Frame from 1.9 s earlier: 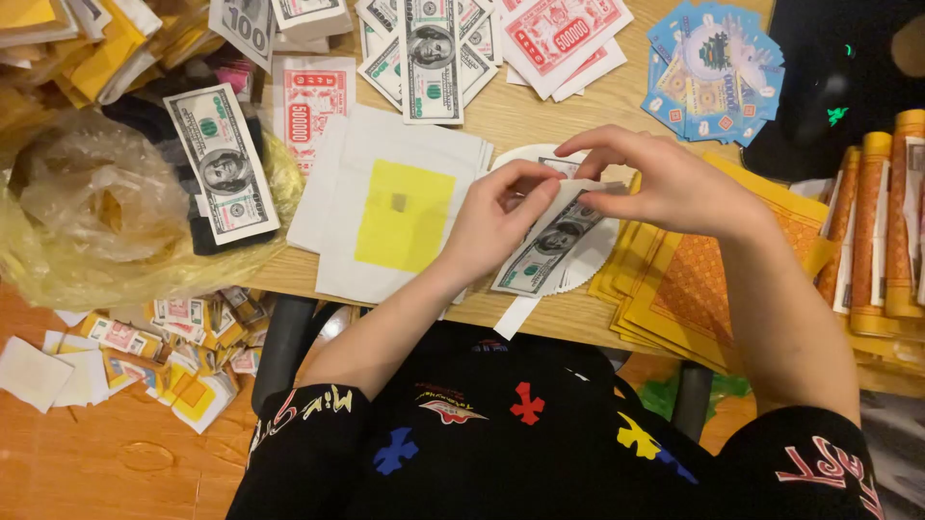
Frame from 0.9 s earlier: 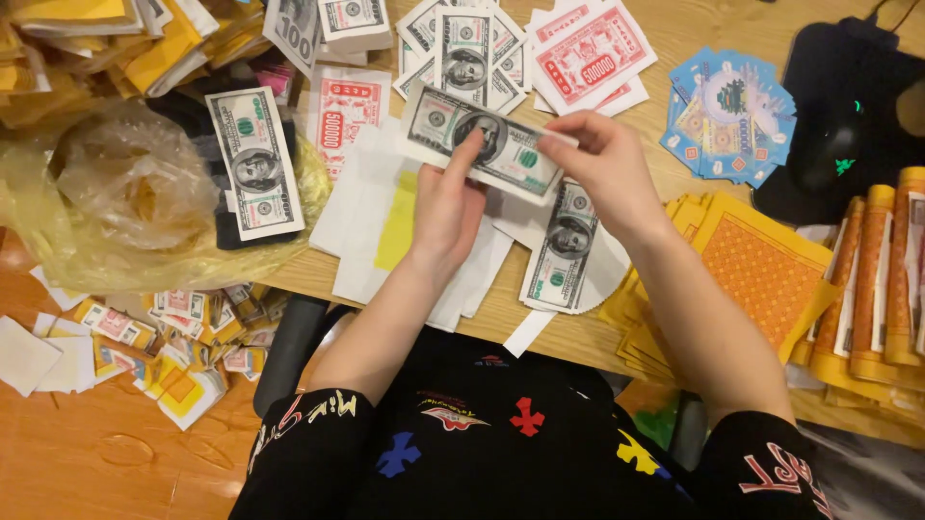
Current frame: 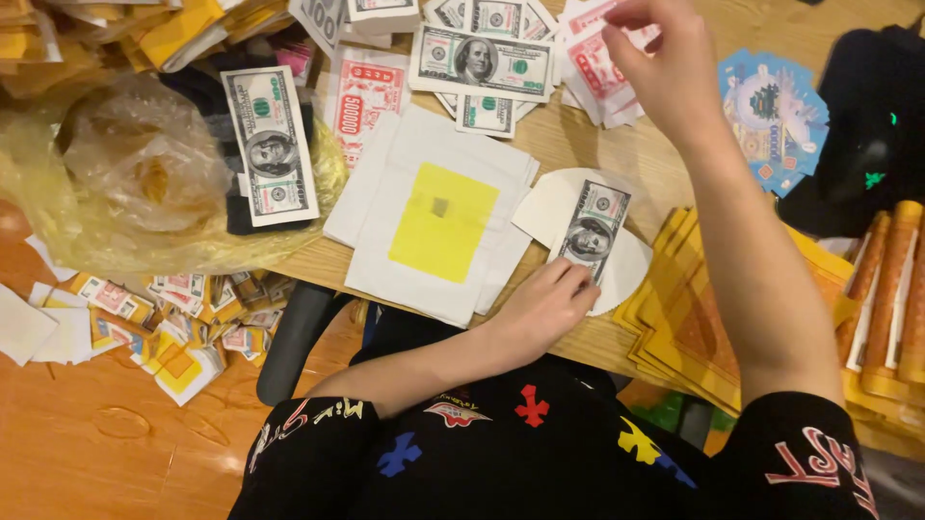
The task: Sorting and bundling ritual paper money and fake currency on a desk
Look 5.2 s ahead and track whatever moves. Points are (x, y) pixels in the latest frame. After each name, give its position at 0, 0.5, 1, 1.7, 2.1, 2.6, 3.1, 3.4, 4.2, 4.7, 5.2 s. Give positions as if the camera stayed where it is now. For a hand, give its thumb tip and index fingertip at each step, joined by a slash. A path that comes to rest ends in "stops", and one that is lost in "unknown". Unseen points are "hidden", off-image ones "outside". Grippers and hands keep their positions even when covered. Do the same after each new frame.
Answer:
fanned stack of fake $100 bills: (590, 238) (596, 239) (594, 238) (595, 241) (604, 250) (615, 262) (619, 267) (612, 256) (612, 256) (592, 233) (661, 224)
small batch of fake $100 bills: hidden hidden hidden hidden hidden (594, 253) (594, 254) (587, 204) (522, 56) (509, 74) (509, 74)
left hand: (572, 300)/(586, 293) (575, 300)/(589, 285) (586, 291)/(594, 288) (586, 291)/(594, 290) (590, 234)/(579, 208) (590, 207)/(593, 192) (597, 206)/(595, 184) (606, 231)/(620, 225) (487, 174)/(501, 156) (598, 285)/(592, 283) (589, 247)/(568, 236)
right hand: (612, 32)/(608, 22) (620, 179)/(576, 167) (614, 187)/(576, 175) (589, 196)/(580, 184) (619, 206)/(594, 145) (626, 213)/(602, 152) (624, 215)/(601, 156) (657, 154)/(663, 113) (567, 31)/outside (601, 211)/(611, 208) (649, 217)/(654, 197)

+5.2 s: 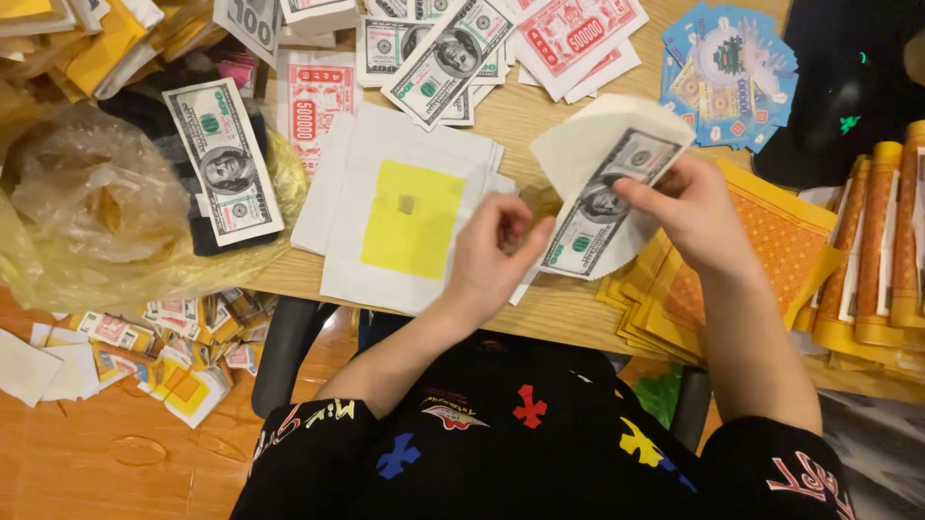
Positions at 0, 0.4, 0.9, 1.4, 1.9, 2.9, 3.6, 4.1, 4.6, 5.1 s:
fanned stack of fake $100 bills: (610, 195) (633, 214) (631, 225) (624, 229) (621, 231) (611, 231) (611, 278) (560, 282) (560, 282) (542, 226)
small batch of fake $100 bills: hidden hidden hidden hidden hidden hidden (629, 206) (627, 191) (506, 114) (431, 43)
left hand: (549, 226)/(527, 217) (563, 175)/(568, 156) (557, 176)/(567, 161) (559, 177)/(564, 157) (555, 174)/(565, 161) (556, 177)/(556, 157) (596, 256)/(616, 246) (625, 238)/(632, 152) (506, 116)/(519, 111) (553, 237)/(564, 223)
right hand: (609, 187)/(612, 165) (626, 205)/(633, 171) (628, 207)/(632, 171) (625, 211)/(629, 170) (625, 214)/(627, 173) (615, 218)/(617, 175) (640, 198)/(643, 193) (658, 189)/(665, 174) (536, 165)/(539, 129) (488, 14)/outside

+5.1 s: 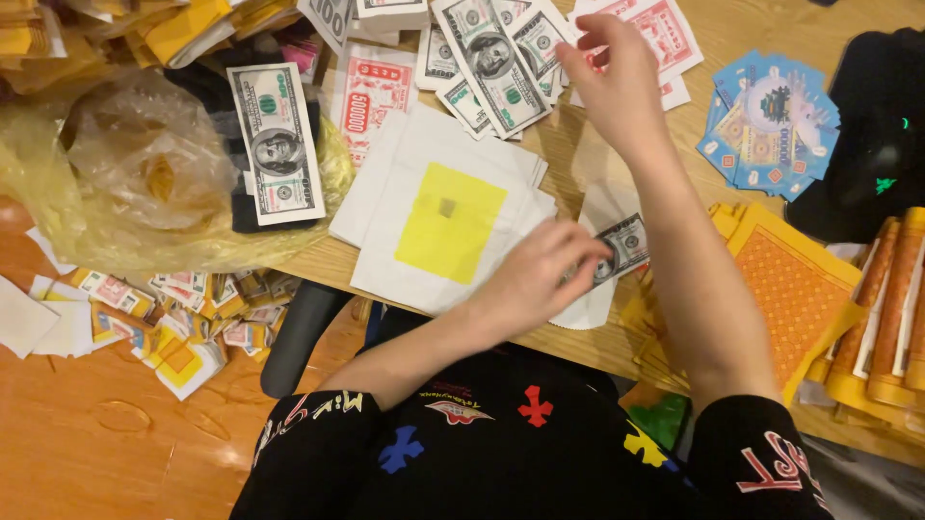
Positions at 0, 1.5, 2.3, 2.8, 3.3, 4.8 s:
fanned stack of fake $100 bills: (607, 257) (727, 257) (712, 274) stops
left hand: (597, 265)/(609, 253) (664, 214)/(664, 190) (653, 212)/(655, 201) (647, 207)/(658, 191) (638, 204)/(639, 192) (639, 257)/(664, 238)
right hand: (562, 43)/(577, 25) (683, 242)/(684, 226) (677, 254)/(671, 237) (673, 256)/(664, 236) (669, 256)/(661, 238) (817, 271)/(704, 209)

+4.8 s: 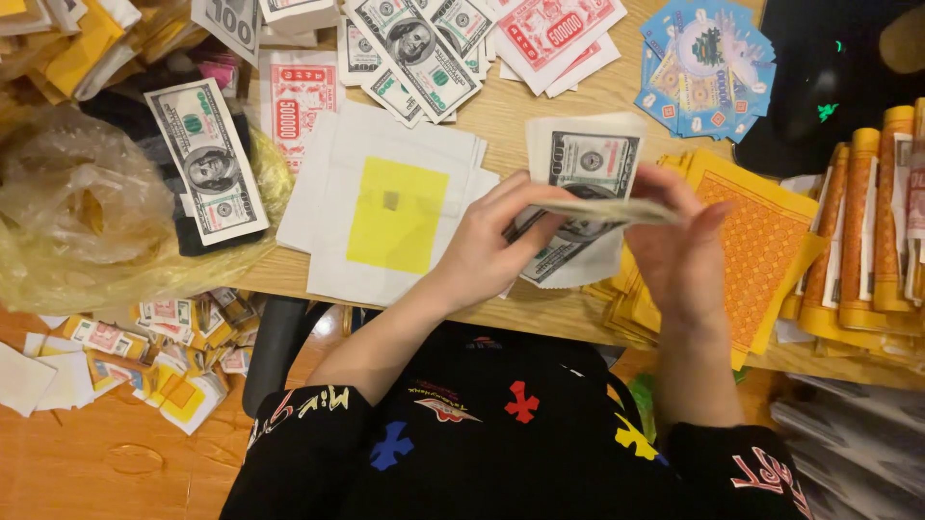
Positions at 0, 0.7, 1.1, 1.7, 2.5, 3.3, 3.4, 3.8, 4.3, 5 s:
fanned stack of fake $100 bills: (585, 220) (430, 181) (303, 126) (546, 169) (538, 182) (531, 188) (526, 189) (544, 195) (536, 224) (353, 141)
small batch of fake $100 bills: (590, 166) (533, 57) (390, 20) (374, 33) (374, 33) (374, 33) (374, 33) (374, 33) (374, 33) hidden
small batch of fake $100 bills: hidden hidden hidden hidden hidden hidden hidden (541, 141) (551, 171) (419, 48)
left hand: (562, 218)/(579, 195) (413, 171)/(413, 152) (289, 139)/(281, 120) (480, 121)/(486, 116) (471, 136)/(470, 113) (459, 132)/(466, 113) (468, 138)/(447, 85) (518, 202)/(533, 170) (506, 226)/(525, 205) (341, 141)/(338, 126)
right hand: (735, 203)/(627, 161) (572, 41)/(570, 41) outside (561, 151)/(565, 144) (551, 164)/(551, 150) (545, 170)/(545, 155) (544, 171)/(546, 152) (576, 172)/(562, 158) (534, 173)/(546, 173) (472, 28)/(500, 1)

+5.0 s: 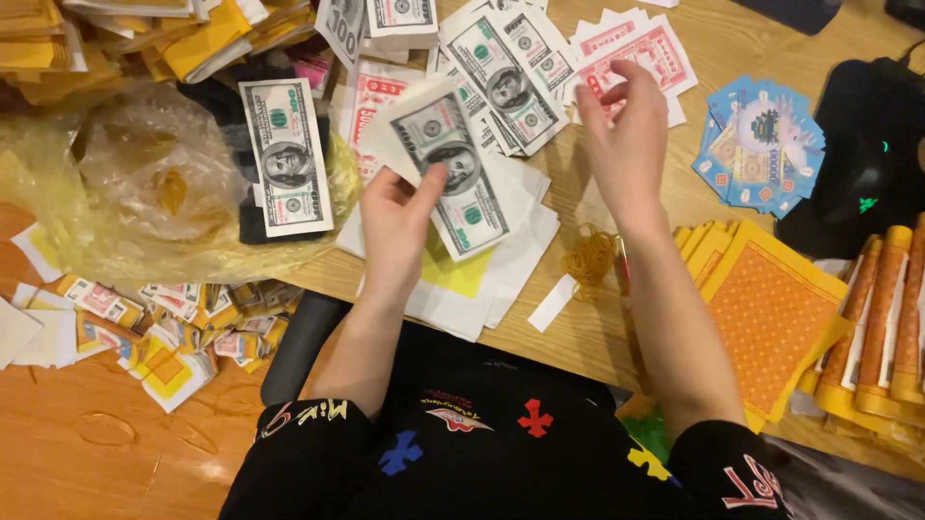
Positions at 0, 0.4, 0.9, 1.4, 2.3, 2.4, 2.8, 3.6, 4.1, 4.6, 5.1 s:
fanned stack of fake $100 bills: (451, 169) (628, 245) (663, 252) (654, 256) (643, 253) (642, 252) (632, 247) (649, 293) (403, 143) (661, 235) (687, 273)
small batch of fake $100 bills: hidden hidden hidden hidden hidden hidden hidden (646, 235) (544, 69) (526, 84) (526, 84)
left hand: (442, 168)/(437, 152) (589, 206)/(589, 206) (618, 208)/(629, 210) (617, 207)/(629, 210) (613, 201)/(614, 185) (605, 197)/(609, 186) (604, 200)/(588, 164) (617, 279)/(646, 269) (393, 146)/(400, 138) (647, 211)/(651, 203) (690, 212)/(697, 191)
right hand: (583, 85)/(610, 63) (626, 223)/(634, 198) (660, 227)/(667, 207) (654, 230)/(656, 211) (643, 230)/(644, 208) (641, 229)/(643, 207) (636, 233)/(642, 207) (642, 233)/(651, 214) (570, 25)/(578, 35) (669, 205)/(673, 188) (687, 240)/(688, 226)

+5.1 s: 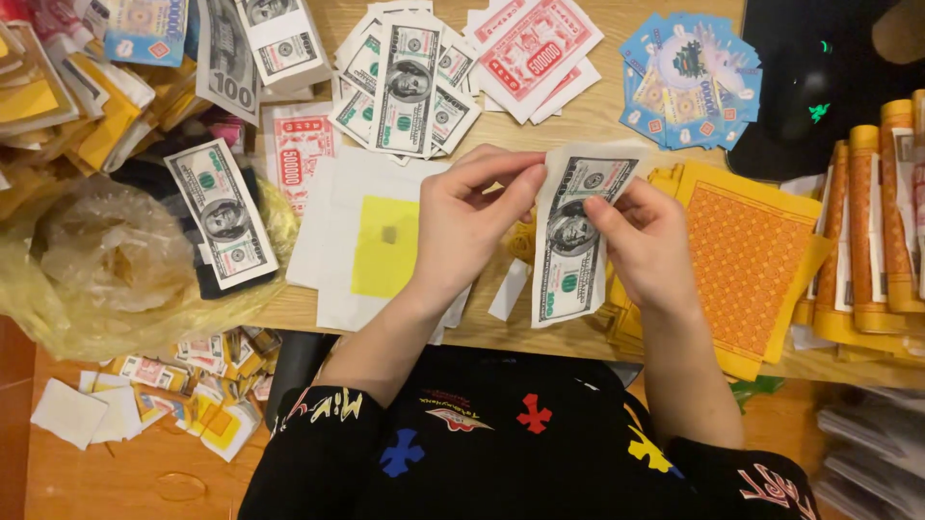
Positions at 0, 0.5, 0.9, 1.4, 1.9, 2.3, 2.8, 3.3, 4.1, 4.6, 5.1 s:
fanned stack of fake $100 bills: (575, 233) (566, 236) (561, 231) (560, 232) (555, 200) (550, 204) (531, 242) (521, 246) (519, 246) (540, 208) (543, 205)
left hand: (543, 173)/(545, 152) (533, 176)/(536, 160) (528, 174)/(534, 165) (534, 185)/(535, 165) (538, 176)/(535, 149) (534, 183)/(533, 163) (538, 194)/(547, 177) (527, 177)/(541, 177) (521, 184)/(508, 155) (531, 203)/(537, 188) (537, 216)/(541, 200)
right hand: (579, 198)/(580, 184) (571, 201)/(572, 184) (566, 204)/(566, 183) (571, 195)/(576, 155) (527, 216)/(553, 164) (558, 192)/(590, 138) (571, 181)/(572, 186) (550, 190)/(549, 205) (527, 210)/(529, 224) (539, 196)/(552, 186) (537, 208)/(561, 214)

